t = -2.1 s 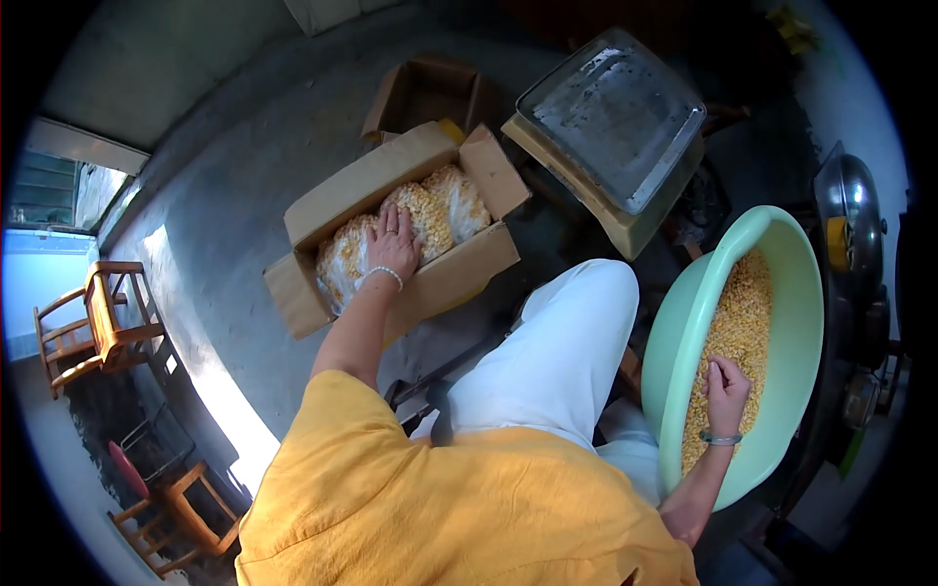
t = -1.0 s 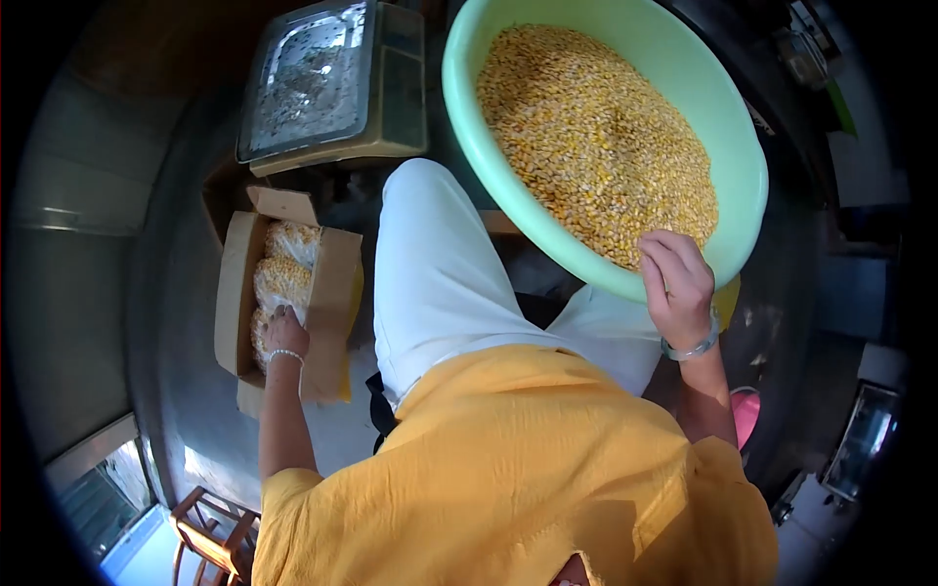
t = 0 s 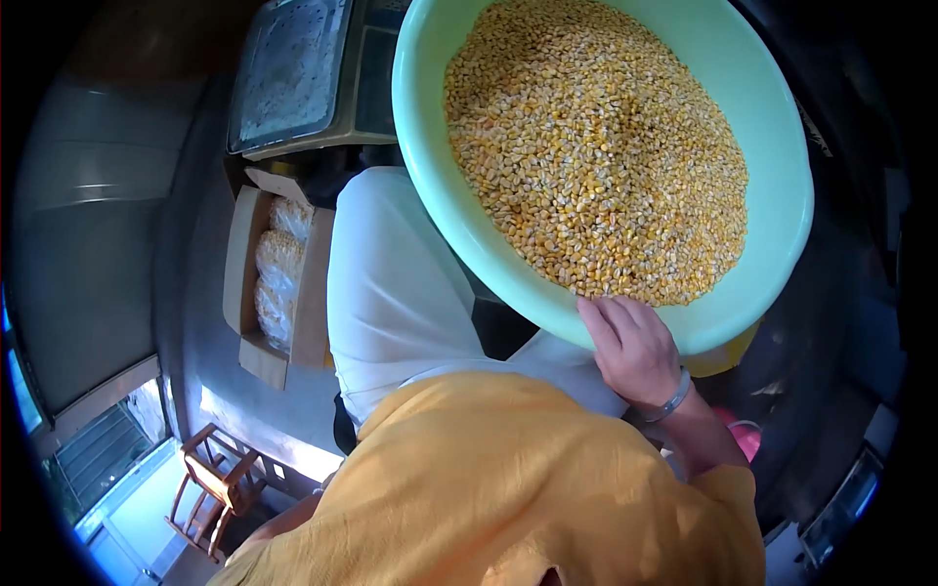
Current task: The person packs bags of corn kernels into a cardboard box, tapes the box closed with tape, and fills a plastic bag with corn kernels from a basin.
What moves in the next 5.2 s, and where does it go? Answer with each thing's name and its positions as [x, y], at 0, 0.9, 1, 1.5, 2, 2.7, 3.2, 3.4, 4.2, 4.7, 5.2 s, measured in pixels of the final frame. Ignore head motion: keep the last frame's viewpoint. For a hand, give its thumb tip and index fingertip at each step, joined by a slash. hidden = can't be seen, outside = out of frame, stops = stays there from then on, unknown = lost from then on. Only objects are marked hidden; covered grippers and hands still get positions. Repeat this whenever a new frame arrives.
long cardboard box: [280, 275] [280, 275] [280, 275] [280, 275] [280, 275] [280, 275] [281, 274] [283, 271] [278, 275] [263, 283] [259, 285]
right hand: [604, 334]/[588, 301] [592, 343]/[569, 306] [599, 342]/[571, 304] [604, 345]/[565, 303] [606, 349]/[569, 298] [608, 385]/[585, 311] [292, 208]/[288, 176] [297, 187]/[304, 165] [283, 204]/[295, 193] [267, 199]/[278, 185] [267, 212]/[275, 206]

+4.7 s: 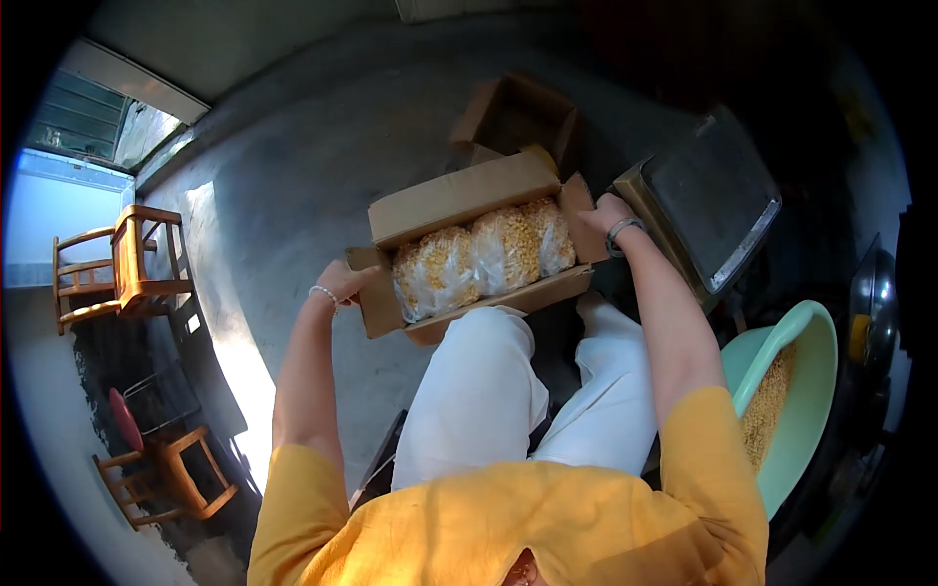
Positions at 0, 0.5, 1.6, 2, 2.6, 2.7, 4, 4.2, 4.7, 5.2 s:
long cardboard box: [478, 249] [476, 249] [468, 225] [463, 217] [462, 218] [462, 217] [458, 222] [457, 225] [458, 225] [464, 223]
left hand: [375, 272]/[362, 284] [377, 305]/[371, 306] [444, 227]/[444, 202] [472, 252]/[471, 245] [477, 257]/[474, 260] [477, 258]/[476, 259] [515, 240]/[521, 220] [435, 234]/[431, 214] [330, 269]/[344, 259] [390, 258]/[392, 247]
right hand: [582, 214]/[595, 215] [579, 228]/[584, 231] [571, 200]/[576, 198] [558, 238]/[564, 217] [555, 239]/[544, 212] [554, 239]/[540, 218] [556, 239]/[548, 223] [553, 239]/[546, 216] [556, 236]/[544, 213] [551, 231]/[541, 214]

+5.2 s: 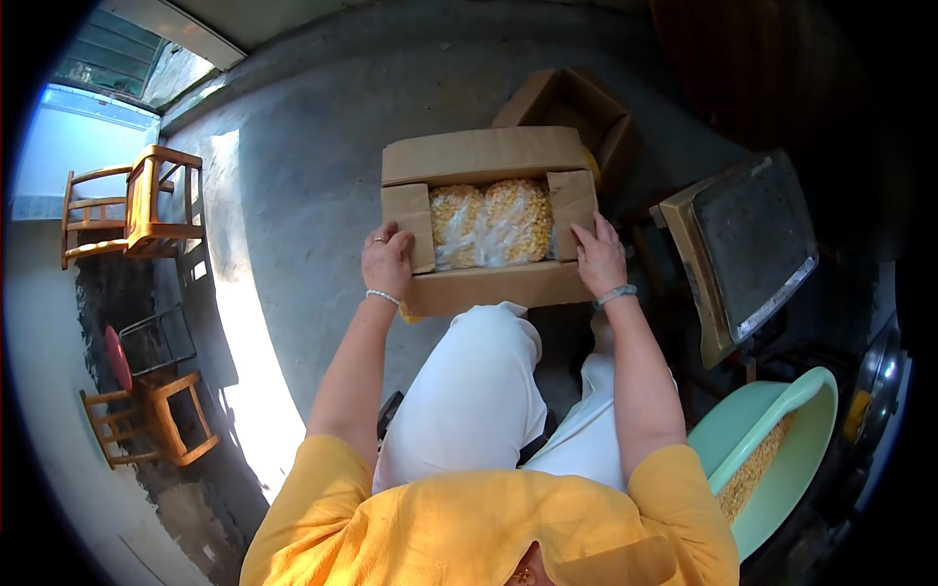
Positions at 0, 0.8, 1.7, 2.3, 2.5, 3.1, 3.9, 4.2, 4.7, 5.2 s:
left hand: [403, 246]/[407, 235] [404, 255]/[399, 232] [407, 256]/[394, 266] [397, 252]/[377, 255] [400, 180]/[387, 158] [442, 156]/[438, 123] [420, 230]/[441, 213] [419, 235]/[439, 218] [416, 216]/[426, 213] [413, 203]/[424, 210]
right hand: [582, 249]/[575, 228] [584, 252]/[581, 232] [585, 254]/[583, 233] [591, 246]/[598, 226] [590, 244]/[600, 225] [591, 268]/[590, 235] [593, 281]/[587, 242] [592, 258]/[591, 240] [589, 233]/[593, 225] [590, 223]/[590, 213]

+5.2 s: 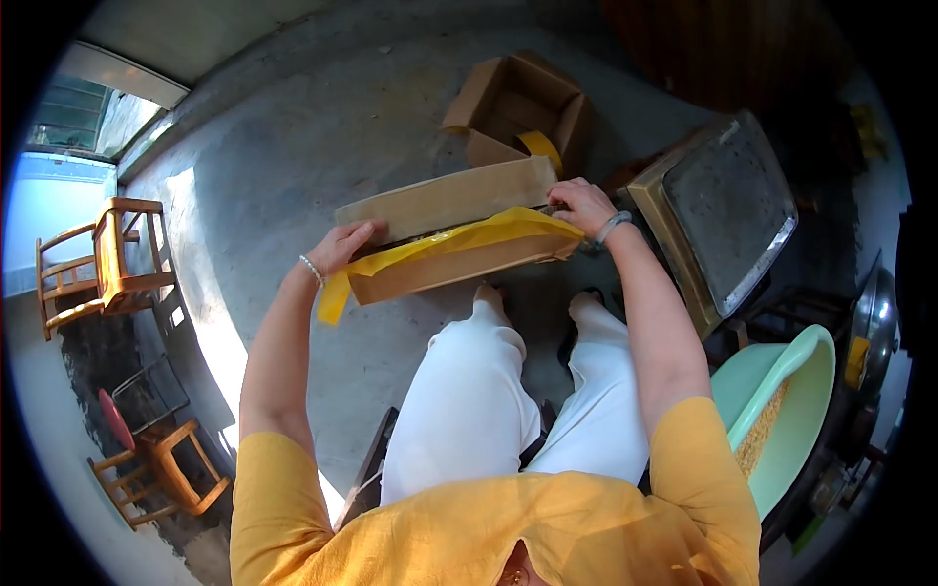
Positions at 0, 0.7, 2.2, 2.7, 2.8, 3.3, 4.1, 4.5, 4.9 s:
yellow tape strip: [451, 239] [451, 239] [443, 235] [443, 236] [441, 236] stops
left hand: [371, 225]/[385, 229] [452, 284]/[459, 265] [491, 265]/[495, 233] [491, 264]/[496, 232] [491, 266]/[495, 233] [489, 265]/[494, 233] [400, 235]/[394, 240] [405, 237]/[404, 234] [409, 238]/[408, 236]
right hand: [558, 215]/[556, 205] [553, 205]/[551, 202] [566, 197]/[570, 200] [500, 251]/[505, 223] [509, 247]/[519, 217] [527, 211]/[553, 190] stops

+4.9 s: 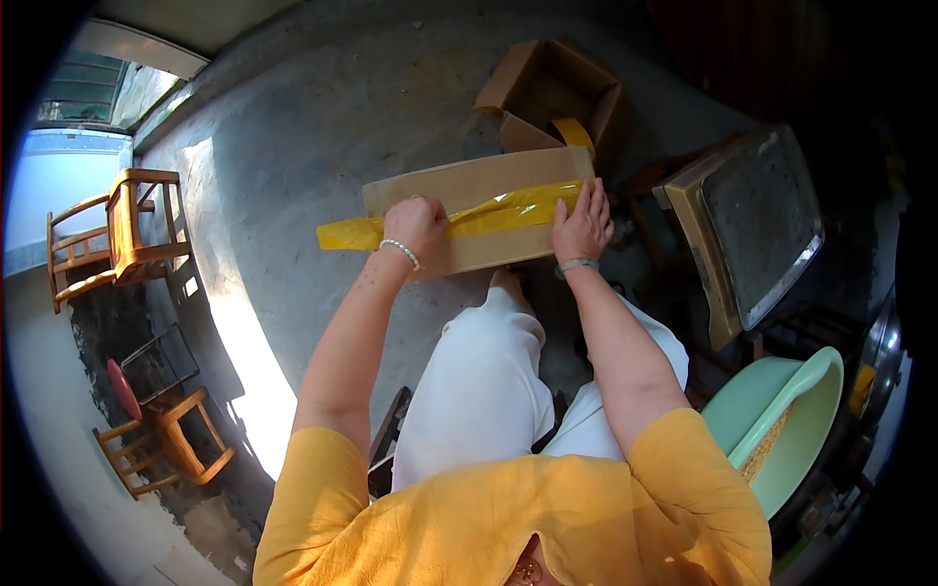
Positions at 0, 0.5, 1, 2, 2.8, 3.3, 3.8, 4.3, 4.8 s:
left hand: [438, 220]/[437, 218] [443, 217]/[438, 218] [443, 213]/[439, 212] [438, 197]/[442, 192] [432, 217]/[431, 217] [436, 226]/[434, 227] [437, 231]/[435, 231] [440, 226]/[438, 228] [439, 223]/[440, 226]

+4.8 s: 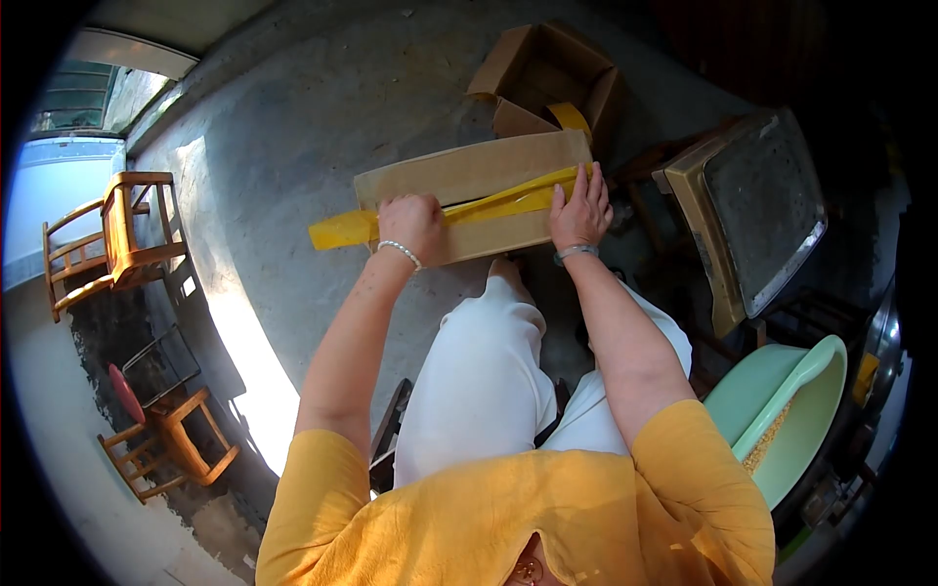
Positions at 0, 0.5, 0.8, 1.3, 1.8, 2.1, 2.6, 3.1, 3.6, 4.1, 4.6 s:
yellow tape strip: [460, 211] [461, 211] [459, 212] [461, 211] [464, 211] [467, 210] [474, 204] stops
left hand: [433, 212]/[434, 215] [437, 216]/[437, 214] [437, 220]/[438, 218] [439, 219]/[441, 219] [442, 212]/[443, 212] [442, 222]/[442, 220] [449, 209]/[448, 203] [444, 188]/[444, 187] [510, 235]/[510, 194] [501, 241]/[489, 196] [507, 232]/[500, 187]

